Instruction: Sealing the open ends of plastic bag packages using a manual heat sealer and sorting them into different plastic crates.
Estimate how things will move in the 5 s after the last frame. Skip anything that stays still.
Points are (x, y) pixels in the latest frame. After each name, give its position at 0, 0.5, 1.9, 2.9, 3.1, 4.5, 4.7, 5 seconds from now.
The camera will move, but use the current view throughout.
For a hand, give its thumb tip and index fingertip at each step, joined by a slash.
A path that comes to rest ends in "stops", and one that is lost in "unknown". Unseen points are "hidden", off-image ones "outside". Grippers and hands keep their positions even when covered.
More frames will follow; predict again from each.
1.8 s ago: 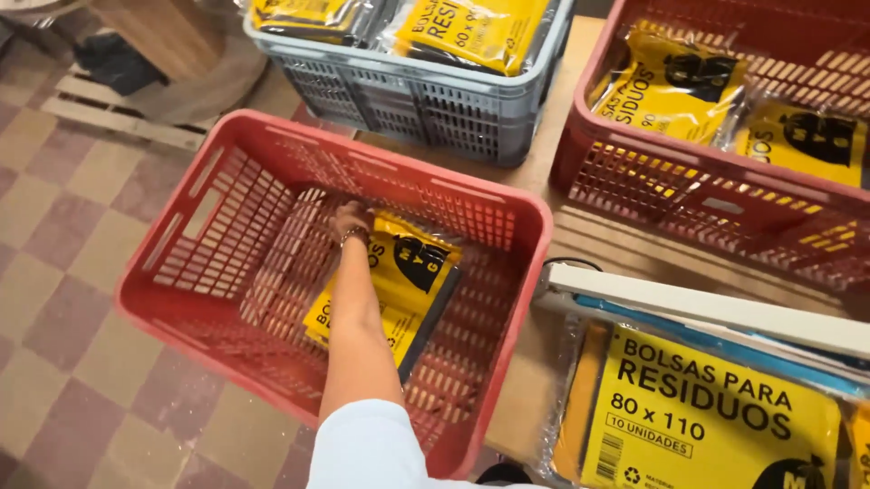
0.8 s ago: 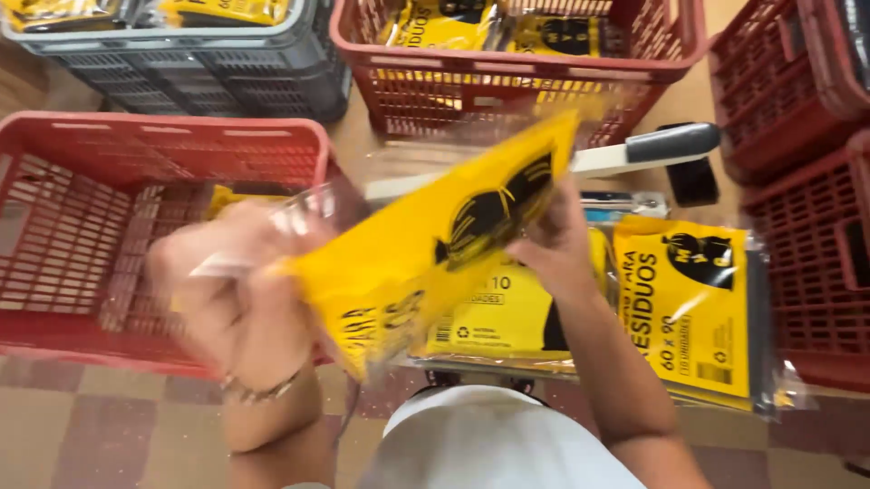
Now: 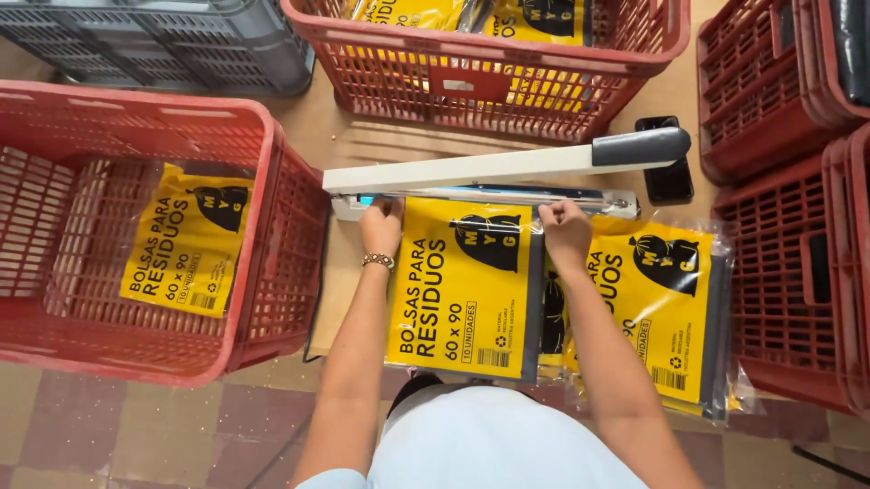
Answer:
yellow 60x90 trash bag package: (465, 288) (470, 287) (471, 292) (506, 313) (523, 315) (636, 303) stops
yellow 60x90 trash bag package: (188, 242) (188, 242) (188, 242) (188, 242) (188, 242) (231, 232) (161, 215) (19, 144)
white manual heat sealer with black handle: (503, 166) (505, 168) (486, 191) (497, 170) stops
left hand: (397, 201)/(398, 205) (393, 207)/(397, 211) (442, 255)/(409, 253) (485, 271)/(484, 248) (490, 242)/(489, 238) (167, 163)/(165, 164) (103, 163)/(113, 165) outside
right hand: (541, 210)/(544, 217) (485, 138)/(514, 136) (486, 179)/(515, 188) (554, 303)/(564, 283) (580, 313)/(593, 293) unknown

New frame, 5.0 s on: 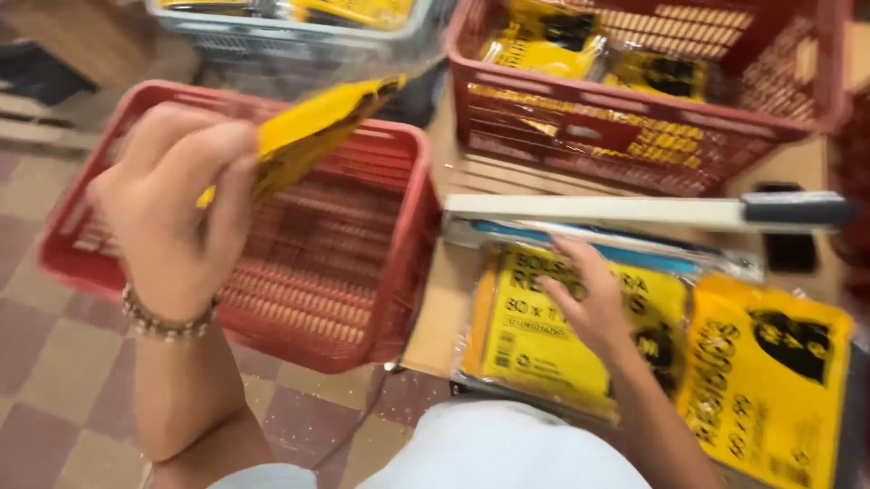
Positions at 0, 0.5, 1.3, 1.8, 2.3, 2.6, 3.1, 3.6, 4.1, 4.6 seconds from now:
yellow 60x90 trash bag package: (306, 133) (573, 341) (559, 326) (563, 324) (561, 325) (564, 327) (566, 329) (568, 327) (582, 332) (633, 377)
white manual heat sealer with black handle: (646, 212) (646, 212) (646, 212) (633, 211) (595, 226) (592, 233) (594, 234) (598, 232) (638, 219) (638, 219)
left hand: (245, 146)/(256, 150) (502, 262)/(508, 255) (498, 243)/(495, 249) (500, 240)/(498, 248) (507, 245)/(501, 256) (532, 263)/(516, 272) (535, 265)/(516, 270) (533, 269)/(515, 273) (543, 280)/(543, 286) (602, 344)/(615, 333)
right hand: (547, 280)/(560, 241) (639, 329)/(654, 305) (643, 258)/(650, 267) (629, 185)/(655, 193) (599, 215)/(623, 224) (600, 226)/(624, 230) (597, 228)/(624, 233) (597, 220)/(626, 227) (604, 235)/(613, 218) (799, 349)/(785, 349)

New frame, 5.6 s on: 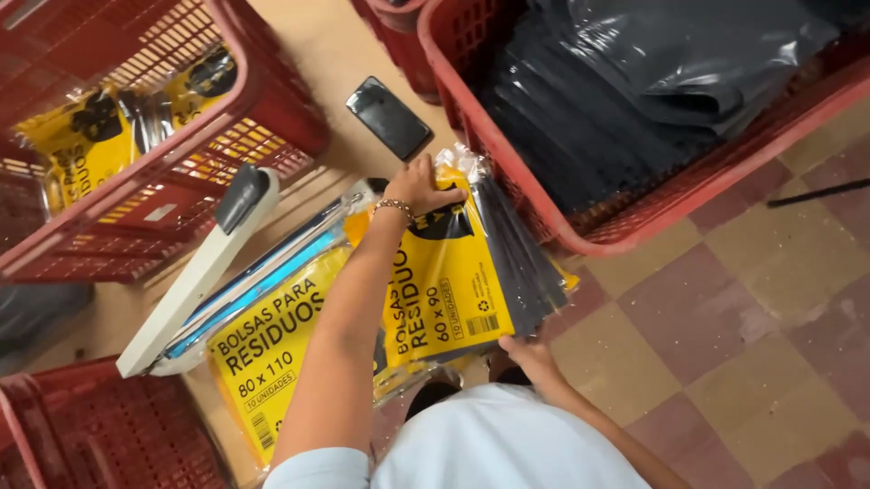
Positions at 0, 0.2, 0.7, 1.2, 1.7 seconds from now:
stack of yellow trash bag packages: (455, 272) (460, 270) (492, 311) (402, 219) outside
left hand: (473, 200)/(431, 171) (473, 189)/(431, 189) (468, 270)/(470, 264) (147, 456)/(170, 281) outside
right hand: (486, 326)/(499, 326) (496, 311)/(518, 311) (546, 364)/(551, 353) (521, 265)/(528, 239) (22, 114)/(59, 107)

